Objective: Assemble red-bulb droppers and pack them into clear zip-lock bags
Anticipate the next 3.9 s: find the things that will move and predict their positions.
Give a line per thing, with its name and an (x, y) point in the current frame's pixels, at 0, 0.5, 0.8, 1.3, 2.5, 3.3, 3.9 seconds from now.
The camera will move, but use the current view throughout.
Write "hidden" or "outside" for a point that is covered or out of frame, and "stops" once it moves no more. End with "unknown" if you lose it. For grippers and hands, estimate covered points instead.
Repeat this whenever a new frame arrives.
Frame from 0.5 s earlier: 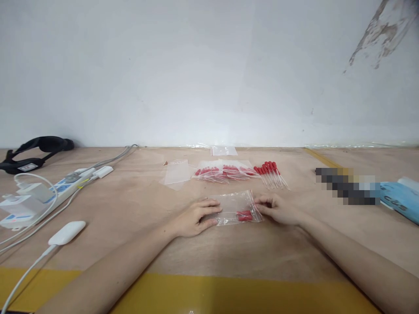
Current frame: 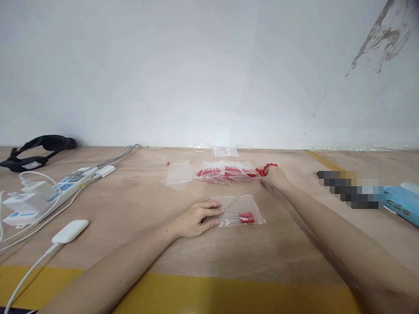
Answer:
red-bulb dropper: hidden (269, 174) (272, 190) (253, 205) (238, 209) stops

